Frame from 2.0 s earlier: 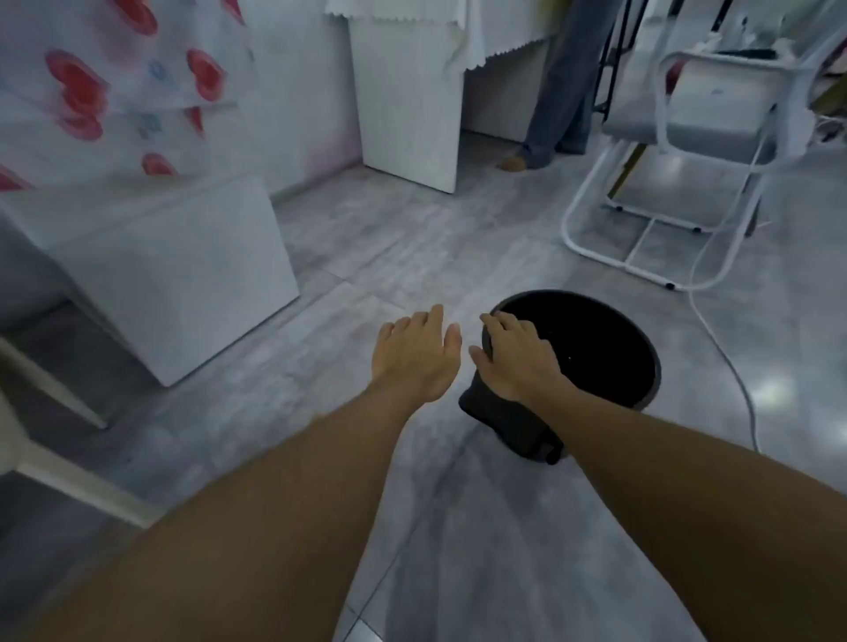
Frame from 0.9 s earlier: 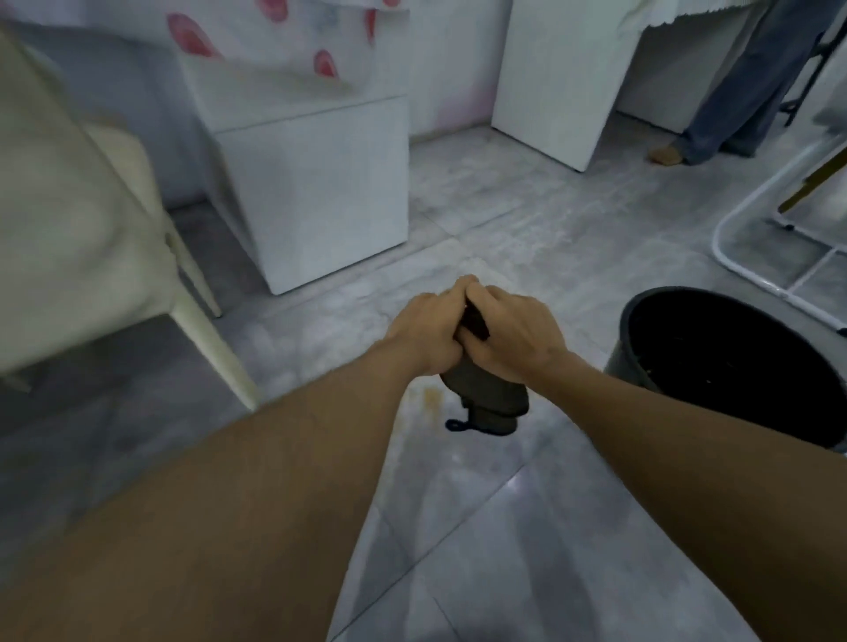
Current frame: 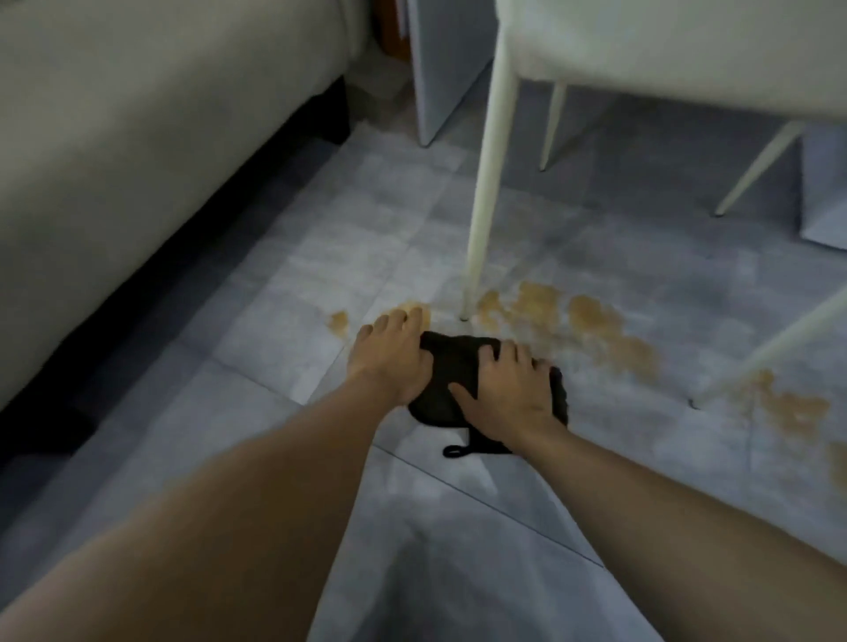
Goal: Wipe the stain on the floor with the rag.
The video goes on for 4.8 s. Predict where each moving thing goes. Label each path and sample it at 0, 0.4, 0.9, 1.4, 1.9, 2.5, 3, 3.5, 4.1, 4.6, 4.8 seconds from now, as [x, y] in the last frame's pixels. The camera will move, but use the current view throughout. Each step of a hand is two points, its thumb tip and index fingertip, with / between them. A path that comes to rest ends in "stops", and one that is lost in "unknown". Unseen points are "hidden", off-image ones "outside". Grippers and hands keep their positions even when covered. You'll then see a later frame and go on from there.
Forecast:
dark rag with hanging loop: [483, 390] [468, 375] [404, 356] [405, 367] [396, 346] [371, 310] [378, 358] [450, 415] [583, 367] [581, 309] [512, 296]
left hand: [425, 347]/[417, 311] [360, 362]/[336, 340] [352, 357]/[321, 341] [319, 353]/[299, 332] [324, 354]/[301, 332] [327, 354]/[298, 331] [319, 355]/[306, 332] [363, 366]/[353, 346] [475, 339]/[461, 328] [470, 335]/[460, 329] [465, 336]/[461, 333]
right hand: [448, 383]/[486, 357] [412, 360]/[455, 353] [359, 358]/[388, 331] [346, 367]/[398, 330] [358, 354]/[392, 308] [327, 325]/[345, 290] [331, 382]/[341, 340] [405, 440]/[409, 391] [529, 367]/[551, 333] [531, 305]/[556, 278] [475, 304]/[476, 281]

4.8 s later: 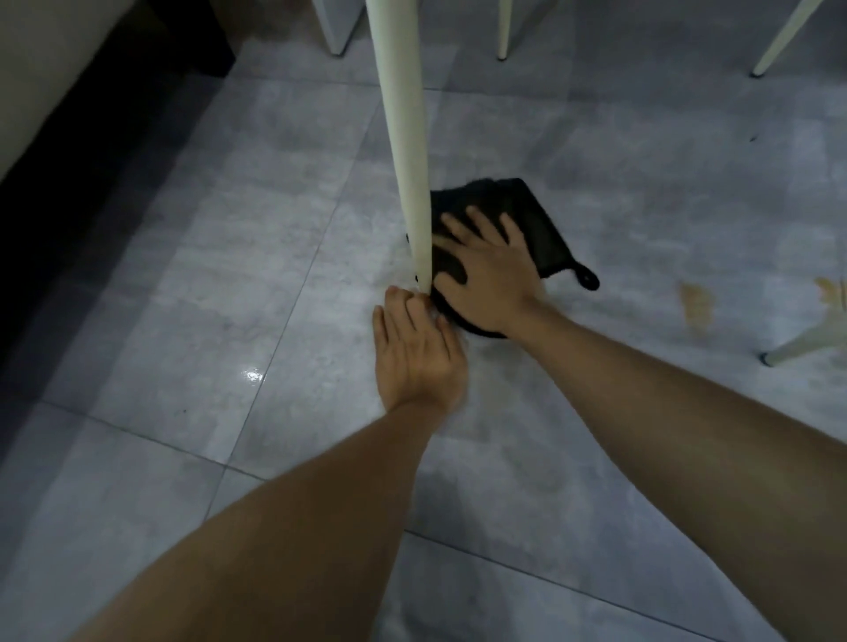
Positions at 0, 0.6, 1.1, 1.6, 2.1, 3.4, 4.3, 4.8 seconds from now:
dark rag with hanging loop: [487, 252] [595, 306] [689, 337] [683, 308] [672, 391] outside [837, 282] outside
left hand: [432, 320]/[426, 315] [456, 325]/[426, 310] [558, 329]/[547, 279] [556, 328]/[549, 279] [549, 331]/[544, 287] [803, 415]/[808, 393] [826, 420]/[808, 407] [815, 420]/[820, 389]
right hand: [438, 271]/[435, 237] [537, 319]/[544, 274] [612, 325]/[647, 281] [604, 297]/[640, 253] [595, 385]/[625, 328] outside [750, 275]/[771, 235] outside

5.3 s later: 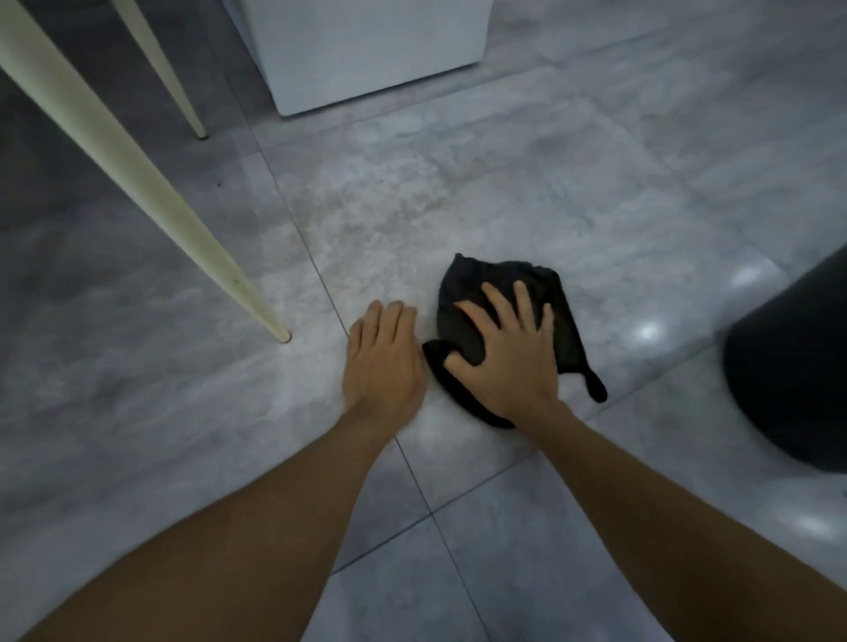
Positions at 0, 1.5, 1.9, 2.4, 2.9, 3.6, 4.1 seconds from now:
dark rag with hanging loop: [500, 335] [475, 260] [551, 304] [581, 357] [469, 444] [313, 533] [173, 592]
left hand: [410, 341]/[409, 316] [404, 325]/[383, 285] [437, 349]/[440, 317] [461, 375]/[461, 331] [357, 430]/[355, 384] [177, 536]/[150, 489] [2, 640]/outside
right hand: [449, 351]/[466, 305] [429, 270]/[441, 239] [492, 310]/[522, 265] [520, 361]/[550, 312] [404, 474]/[425, 398] [269, 610]/[246, 522] outside/[90, 626]

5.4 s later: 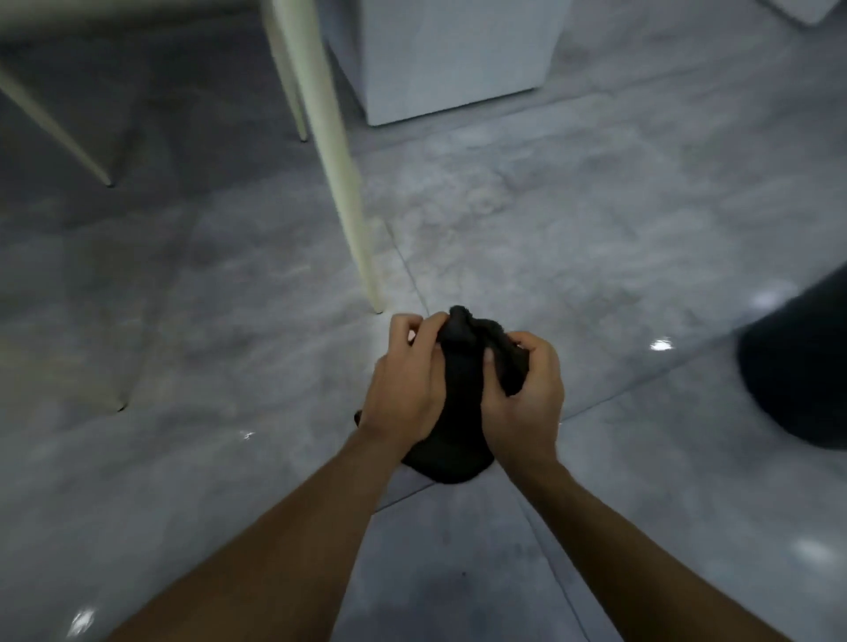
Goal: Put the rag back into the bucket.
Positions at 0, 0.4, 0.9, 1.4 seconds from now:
dark rag with hanging loop: [461, 394] [833, 300] outside outside
left hand: [438, 341]/[443, 317] outside outside outside
right hand: [487, 354]/[501, 341] outside outside outside

